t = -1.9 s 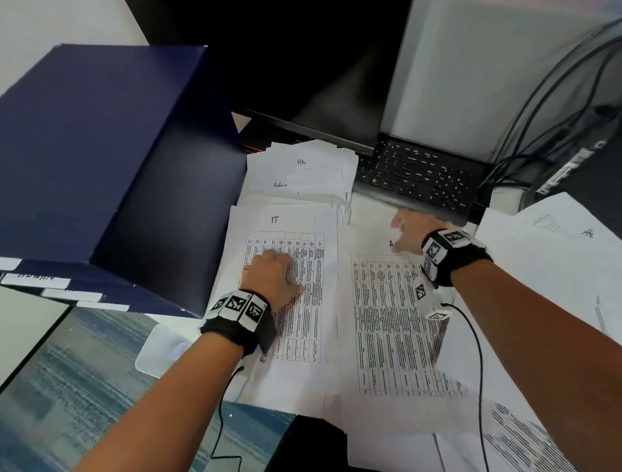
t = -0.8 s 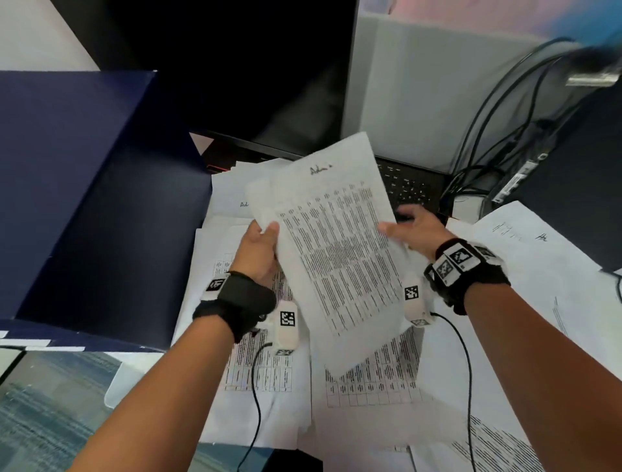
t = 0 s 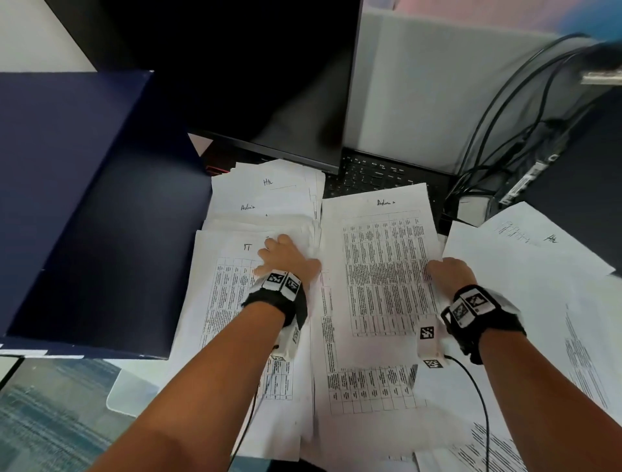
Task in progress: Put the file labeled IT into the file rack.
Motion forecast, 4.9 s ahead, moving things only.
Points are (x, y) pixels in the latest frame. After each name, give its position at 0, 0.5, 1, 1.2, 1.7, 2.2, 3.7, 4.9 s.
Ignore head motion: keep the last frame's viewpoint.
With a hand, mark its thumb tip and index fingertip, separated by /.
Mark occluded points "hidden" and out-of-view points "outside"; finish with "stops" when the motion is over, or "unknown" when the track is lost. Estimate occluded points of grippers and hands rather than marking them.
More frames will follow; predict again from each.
paper stack labeled IT: (238, 326) (238, 326) (238, 326) (240, 320) (255, 329) (217, 329) (243, 332) (181, 342)
printed sheet labeled Admin: (384, 274) (404, 271) (388, 267) (386, 269) (389, 268) (324, 265) (287, 283) (287, 283)
printed sheet labeled Admin: (369, 381) (369, 381) (369, 381) (369, 381) (369, 381) (369, 381) (379, 322) (258, 275)
left hand: (313, 263)/(282, 246) (323, 264)/(316, 264) (320, 254)/(290, 235) (310, 261)/(286, 236) (257, 256)/(260, 245) (221, 263)/(214, 239) (244, 273)/(245, 254) (153, 296)/(146, 248)
right hand: (432, 268)/(435, 275) (452, 276)/(450, 276) (434, 276)/(435, 274) (434, 275)/(436, 270) (442, 265)/(433, 262) (375, 255)/(371, 250) (417, 252)/(414, 250) (351, 162)/(342, 161)

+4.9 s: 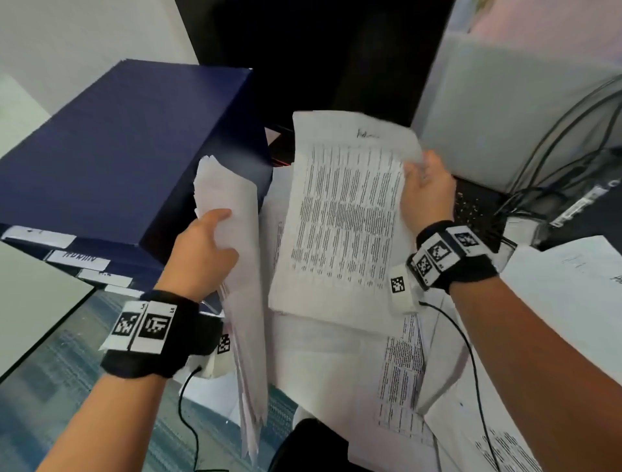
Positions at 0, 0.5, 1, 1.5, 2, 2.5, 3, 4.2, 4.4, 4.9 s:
paper stack labeled IT: (243, 292) (242, 282) (268, 282) (305, 298) (300, 299) (300, 299) (300, 299) (304, 304) (302, 305) (273, 287)
printed sheet labeled Admin: (345, 219) (310, 272) (316, 266) hidden hidden hidden hidden hidden hidden hidden
blank white sheet: (564, 336) (564, 336) (564, 336) (564, 336) (567, 359) (588, 365) (501, 341) (450, 341) (451, 337) (417, 286)
left hand: (229, 248)/(229, 208) (232, 232)/(231, 191) (275, 226)/(272, 189) (347, 257)/(336, 205) (390, 288)/(386, 268) (483, 340)/(468, 324) (401, 308)/(396, 313) (325, 280)/(316, 296) (313, 283)/(310, 284) (274, 261)/(273, 258)
right hand: (414, 159)/(405, 158) (353, 255)/(363, 237) (356, 259)/(356, 246) (432, 274)/(422, 270) (558, 330)/(596, 340) (575, 347)/(611, 355) (513, 301)/(528, 308) (473, 321)/(472, 312) (477, 315)/(478, 309) (444, 266)/(441, 255)

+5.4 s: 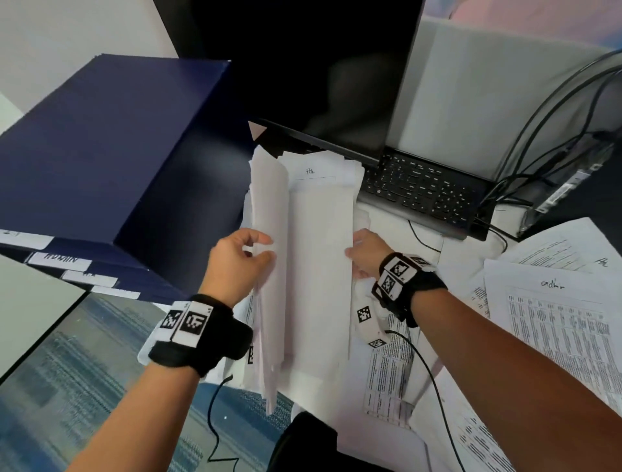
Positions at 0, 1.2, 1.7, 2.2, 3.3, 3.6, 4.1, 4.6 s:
paper stack labeled IT: (266, 277) (275, 290) stops
bunch of sheets labeled Admin: (476, 433) outside outside (574, 434) (552, 408) (530, 379) (551, 315) (577, 238)
left hand: (273, 249)/(272, 241) (427, 361)/(408, 366) (437, 322)/(426, 335) (411, 316)/(422, 318) (446, 295)/(451, 295) (430, 276)/(424, 275) (419, 255)/(401, 248) (419, 210)/(385, 189)
right hand: (351, 252)/(346, 251) (487, 353)/(492, 337) (524, 341)/(525, 335) (562, 334)/(540, 324) (553, 334)/(554, 334) (552, 313)/(545, 314) (523, 283)/(517, 270) (521, 227)/(541, 196)

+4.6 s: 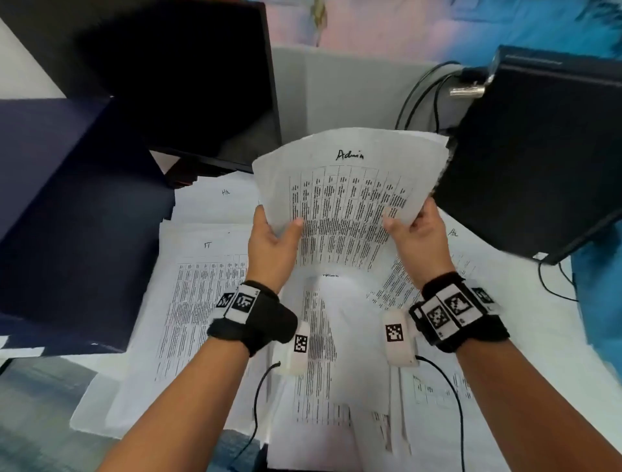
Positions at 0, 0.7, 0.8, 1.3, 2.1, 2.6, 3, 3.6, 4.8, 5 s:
paper stack labeled IT: (199, 313) (199, 313) (199, 313) (198, 314) (196, 317) (202, 313) (176, 307) (161, 304) (202, 314) (202, 314)
bunch of sheets labeled Admin: (345, 219) (347, 245) (347, 265) (345, 281) (337, 284) (339, 283) (344, 273) (241, 268) hidden hidden
bunch of sheets labeled HR: (457, 258) (457, 258) (457, 258) (457, 258) (457, 258) (457, 258) (457, 258) (457, 258) (424, 282) (427, 287)
left hand: (301, 214)/(275, 200) (271, 289)/(241, 271) (274, 291)/(237, 269) (209, 281)/(209, 285) (276, 296)/(248, 276) (209, 287)/(204, 296) (161, 288)/(168, 287) (140, 273)/(149, 272) (320, 292)/(318, 282) (363, 305)/(354, 305)
right hand: (387, 216)/(397, 187) (390, 250)/(389, 245) (386, 265)/(384, 263) (381, 280)/(385, 283) (372, 281)/(374, 280) (373, 280)/(375, 280) (371, 274)/(373, 273) (278, 251)/(285, 246) (444, 305)/(473, 298) (435, 313)/(471, 298)

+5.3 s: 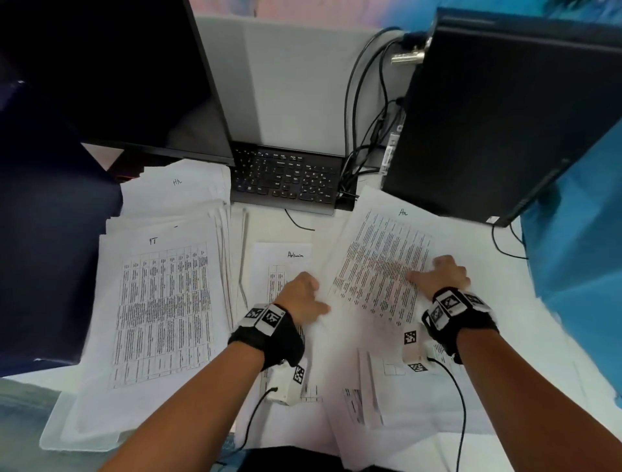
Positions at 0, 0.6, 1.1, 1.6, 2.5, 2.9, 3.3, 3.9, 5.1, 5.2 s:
bunch of sheets labeled HR: (381, 271) (336, 295) (397, 295) (391, 320) (369, 319) (366, 313) (353, 302) (349, 301) (338, 300) (339, 298)
left hand: (328, 308)/(317, 293) (302, 302)/(291, 307) (330, 323)/(327, 292) (334, 296)/(323, 269) (305, 286)/(306, 279) (297, 273)/(297, 278) (284, 259)/(285, 250) (285, 264)/(292, 269) (320, 291)/(324, 298) (304, 266)/(303, 260)
right hand: (406, 274)/(435, 264) (376, 286)/(377, 284) (445, 283)/(459, 282) (435, 283)/(430, 277) (422, 276)/(421, 274) (415, 273)/(418, 269) (401, 270)/(405, 260) (400, 271)/(396, 264) (395, 271)/(393, 257) (395, 272)/(389, 258)

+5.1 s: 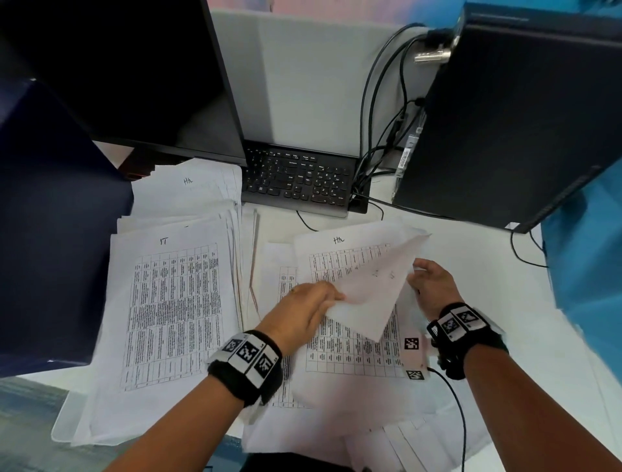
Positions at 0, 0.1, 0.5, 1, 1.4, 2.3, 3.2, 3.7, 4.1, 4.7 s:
paper stack labeled IT: (172, 314) (172, 314) (172, 314) (172, 314) (172, 314) (172, 314) (171, 313) (169, 302) (137, 299) (156, 297)
bunch of sheets labeled HR: (355, 311) (356, 309) (333, 260) (297, 191) (301, 182) (316, 266) (318, 268) (287, 254) (223, 231) (201, 234)
left hand: (334, 300)/(338, 306) (318, 273)/(317, 267) (289, 254)/(286, 251) (239, 216)/(233, 205) (243, 211)/(244, 206) (230, 266)/(215, 247) (218, 253)/(217, 236) (162, 257)/(160, 246) (116, 256)/(120, 245) (138, 250)/(144, 240)
right hand: (410, 277)/(407, 263) (409, 278)/(404, 263) (395, 238)/(392, 226) (353, 199)/(356, 175) (344, 207)/(356, 191) (361, 273)/(359, 271) (362, 273)/(357, 269) (331, 258)/(327, 255) (270, 228)/(267, 231) (236, 247)/(235, 244)

